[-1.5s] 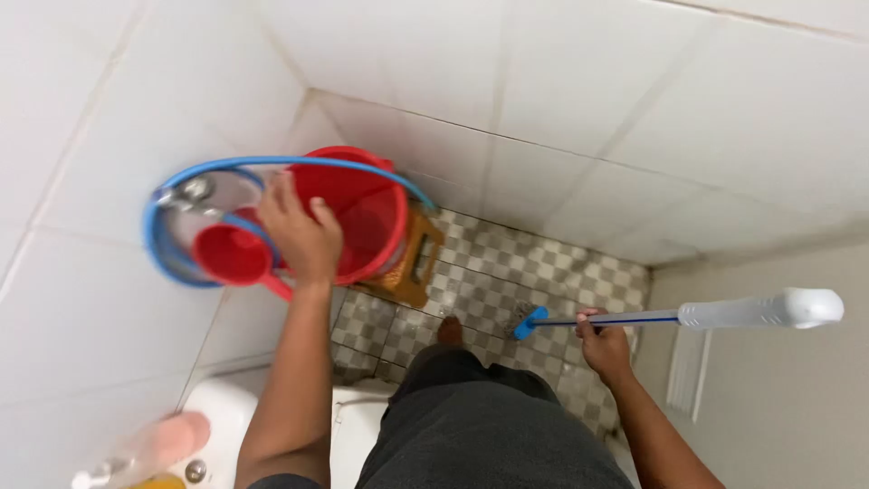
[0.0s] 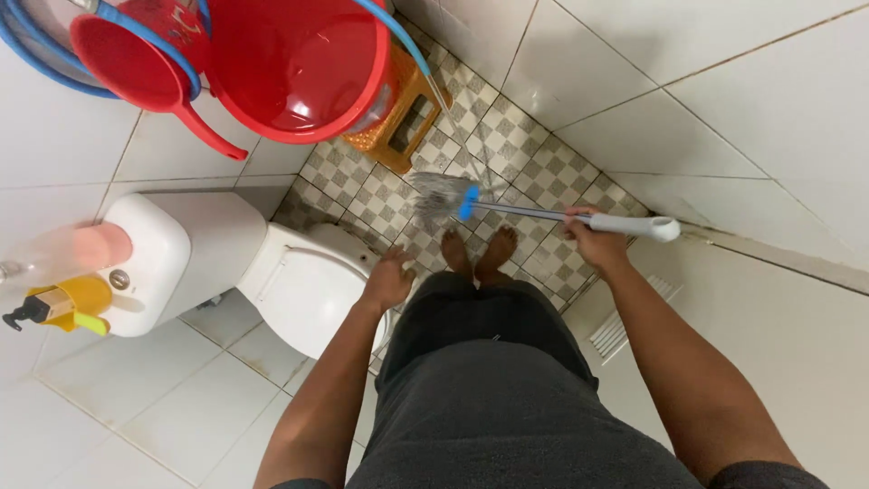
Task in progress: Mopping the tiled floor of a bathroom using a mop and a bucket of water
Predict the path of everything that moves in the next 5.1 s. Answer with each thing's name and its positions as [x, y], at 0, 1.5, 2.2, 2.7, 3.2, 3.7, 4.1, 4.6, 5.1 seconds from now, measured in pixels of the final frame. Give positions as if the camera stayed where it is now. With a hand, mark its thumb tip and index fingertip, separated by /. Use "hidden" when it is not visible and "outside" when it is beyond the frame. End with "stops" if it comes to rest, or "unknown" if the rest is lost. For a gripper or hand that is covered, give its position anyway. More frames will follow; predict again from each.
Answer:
string mop with blue clamp and metal handle: [532, 212] [572, 190] [572, 202] [512, 217] [542, 210] [540, 201] [524, 198] [496, 217] [511, 255]
left hand: [413, 268]/[416, 253] [454, 210]/[448, 207] [414, 240]/[409, 237] [410, 321]/[407, 318] [414, 328]/[411, 326] [464, 277]/[462, 273] [507, 246]/[501, 244] [501, 196]/[507, 220] [429, 232]/[429, 237]
right hand: [569, 220]/[564, 213] [590, 191]/[592, 185] [601, 201]/[597, 197] [534, 214]/[536, 207] [584, 196]/[586, 187] [559, 204]/[557, 191] [547, 201]/[524, 187] [514, 220]/[502, 209] [513, 304]/[517, 299]

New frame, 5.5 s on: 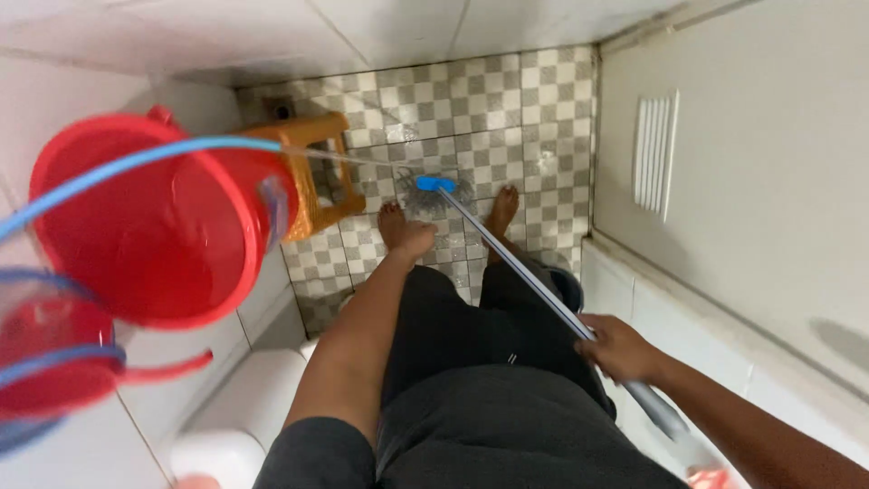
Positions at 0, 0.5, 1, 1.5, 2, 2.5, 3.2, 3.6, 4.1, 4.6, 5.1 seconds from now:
string mop with blue clamp and metal handle: [509, 258] [477, 283] [459, 270] [437, 259] [437, 256] [430, 261] [417, 258] [409, 254] [377, 182] [408, 240] [405, 256]
left hand: [429, 233]/[413, 232] [438, 185]/[444, 191] [454, 227]/[450, 222] [398, 234]/[398, 233] [405, 175]/[398, 179] [390, 175]/[382, 171] [374, 156]/[359, 160] [370, 176]/[367, 185] [395, 158]/[384, 170] [390, 154]/[389, 163] [386, 155]/[378, 155]
right hand: [583, 347]/[569, 328] [544, 461]/[546, 427] [452, 172]/[439, 189] [409, 168]/[413, 184] [404, 163]/[424, 166] [397, 166]/[417, 168] [376, 166]/[395, 164] [363, 161]/[381, 165] [372, 179]/[381, 175] [365, 181]/[384, 170] [367, 186]/[384, 172]

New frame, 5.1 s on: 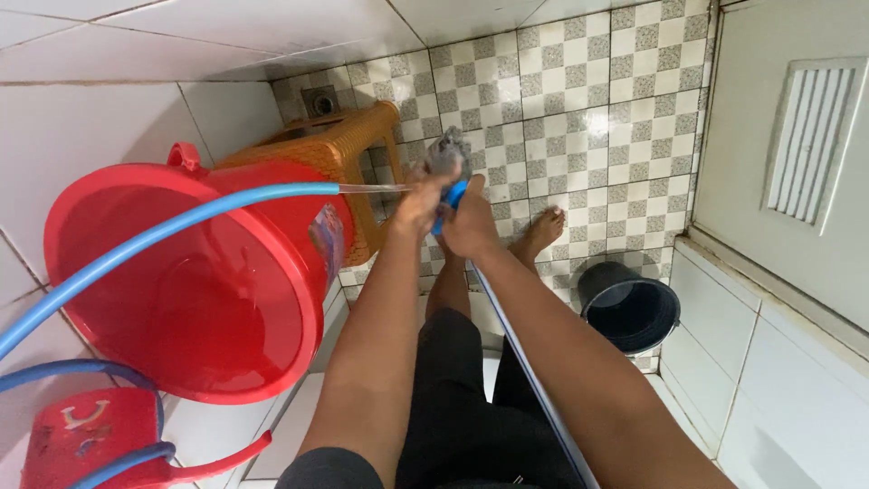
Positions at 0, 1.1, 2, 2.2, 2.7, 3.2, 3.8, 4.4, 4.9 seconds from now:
string mop with blue clamp and metal handle: [492, 295] [556, 333] [502, 237] [499, 233] [491, 225] [511, 220] [501, 242] [492, 190] [481, 219]
left hand: [464, 165]/[450, 162] [461, 186]/[455, 191] [483, 172]/[477, 173] [463, 172]/[464, 177] [454, 151]/[445, 147] [453, 154]/[445, 122] [417, 129]/[418, 115] [499, 154]/[492, 169] [459, 152]/[453, 157]
right hand: [444, 210]/[462, 189] [509, 248]/[538, 226] [496, 247]/[515, 217] [496, 244]/[513, 215] [490, 235]/[505, 211] [504, 224]/[526, 200] [492, 245]/[517, 219] [484, 205]/[510, 172] [478, 229]/[497, 203]

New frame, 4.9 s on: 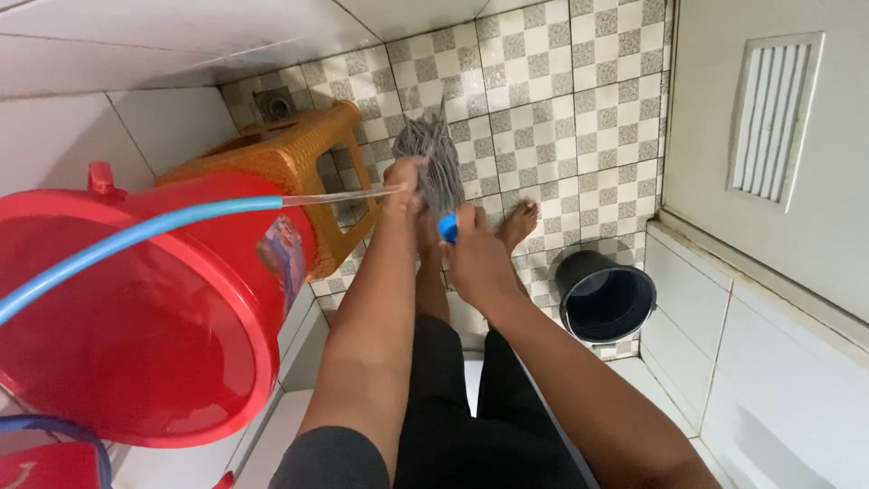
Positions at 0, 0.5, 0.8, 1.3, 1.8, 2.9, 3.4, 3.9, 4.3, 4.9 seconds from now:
string mop with blue clamp and metal handle: [449, 228] [480, 251] [482, 243] [485, 242] [521, 313] [503, 274] [505, 252] [528, 298] [486, 220] [587, 203]
left hand: [423, 159]/[418, 165] [444, 163]/[432, 170] [420, 162]/[416, 167] [408, 144]/[410, 138] [448, 160]/[436, 174] [436, 162]/[429, 159] [443, 168]/[423, 157] [420, 170]/[410, 180] [411, 228]/[397, 218] [431, 304]/[427, 297]
right hand: [445, 242]/[463, 214] [478, 266]/[492, 236] [482, 258]/[497, 227] [482, 256]/[497, 228] [474, 226]/[501, 194] [493, 288]/[516, 255] [496, 255]/[521, 230] [476, 251]/[485, 248] [502, 255]/[511, 233] [619, 205]/[636, 210]

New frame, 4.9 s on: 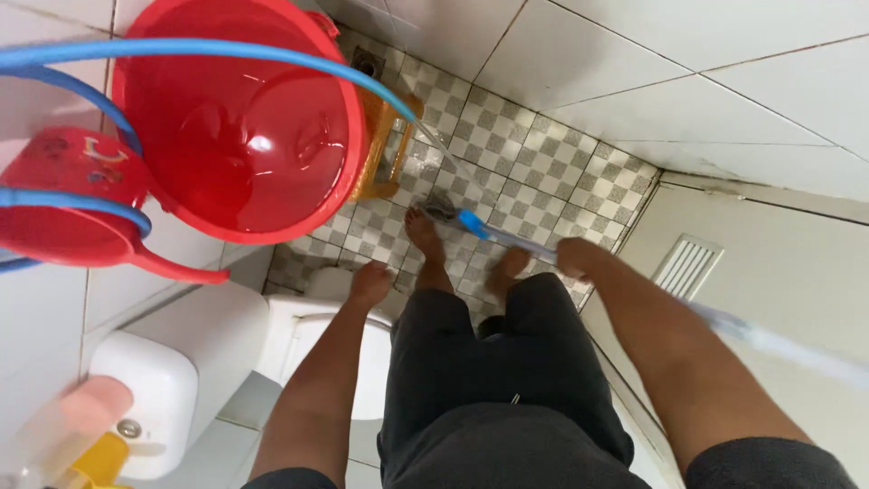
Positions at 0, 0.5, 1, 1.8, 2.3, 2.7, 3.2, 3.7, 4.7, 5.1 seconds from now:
string mop with blue clamp and metal handle: [543, 253] [601, 211] [615, 188] [592, 160] [593, 136] [576, 155] [580, 127] [558, 103] [544, 138] [544, 138]
left hand: [392, 264]/[389, 260] [439, 278]/[434, 272] [439, 280]/[433, 280] [442, 254]/[438, 253] [471, 333]/[468, 328] [532, 387]/[532, 383] [525, 334]/[519, 327] [558, 348]/[554, 347] [539, 380]/[538, 373] [524, 380]/[525, 378]
right hand: [562, 265]/[570, 274] [665, 239]/[669, 245] [678, 207]/[685, 215] [641, 158]/[644, 154] [678, 148]/[686, 139] [636, 195]/[646, 191] [642, 149]/[646, 137] [612, 99]/[618, 102] [532, 154]/[527, 152] [451, 160]/[447, 165]

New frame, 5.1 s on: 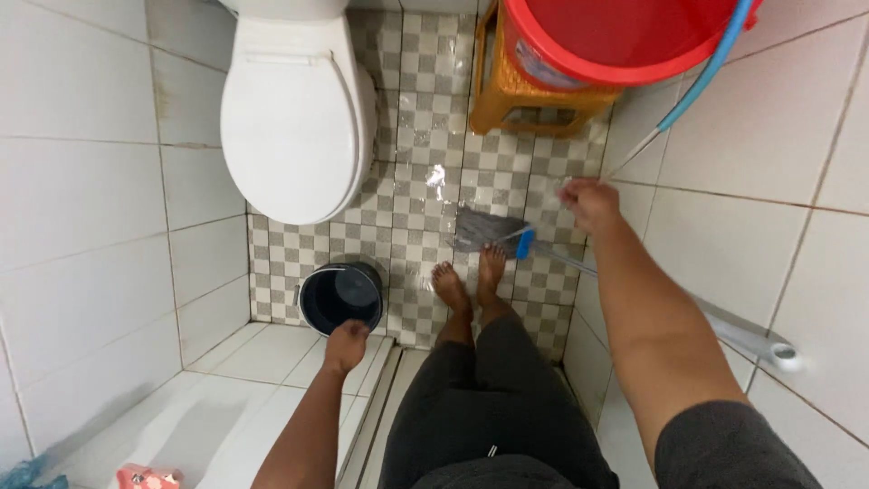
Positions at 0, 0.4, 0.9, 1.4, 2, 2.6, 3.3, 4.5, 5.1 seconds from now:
black bucket: [341, 297] [341, 297] [341, 297] [341, 297] [340, 295] [350, 292] [496, 231] [544, 209] [543, 187]
left hand: [367, 327]/[364, 327] [423, 271]/[426, 269] [328, 272]/[335, 276] [259, 269]/[267, 271] [322, 295]/[313, 276] [319, 288]/[320, 286] [448, 247]/[442, 253] [524, 208]/[489, 207] [510, 200]/[491, 190]
right hand: [574, 185]/[567, 183] [571, 180]/[568, 186] [473, 170]/[469, 170] [316, 121]/[314, 115] [275, 118]/[284, 114] [408, 173]/[407, 171] [536, 254]/[553, 262] [566, 260]/[567, 256] [578, 235]/[578, 239]

